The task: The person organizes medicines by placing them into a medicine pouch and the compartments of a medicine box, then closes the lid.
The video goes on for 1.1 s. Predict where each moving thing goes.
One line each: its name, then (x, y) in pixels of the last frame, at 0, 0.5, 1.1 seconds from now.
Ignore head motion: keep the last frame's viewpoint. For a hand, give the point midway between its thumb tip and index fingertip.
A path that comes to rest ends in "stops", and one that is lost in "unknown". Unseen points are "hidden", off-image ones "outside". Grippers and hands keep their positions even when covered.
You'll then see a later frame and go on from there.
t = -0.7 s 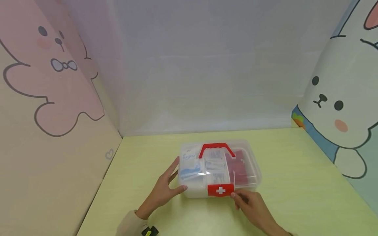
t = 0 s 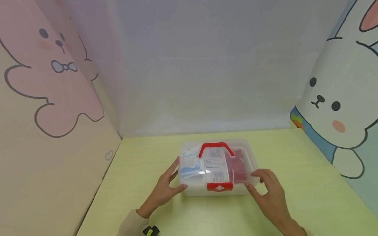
right hand: (246, 181) (251, 168) unknown

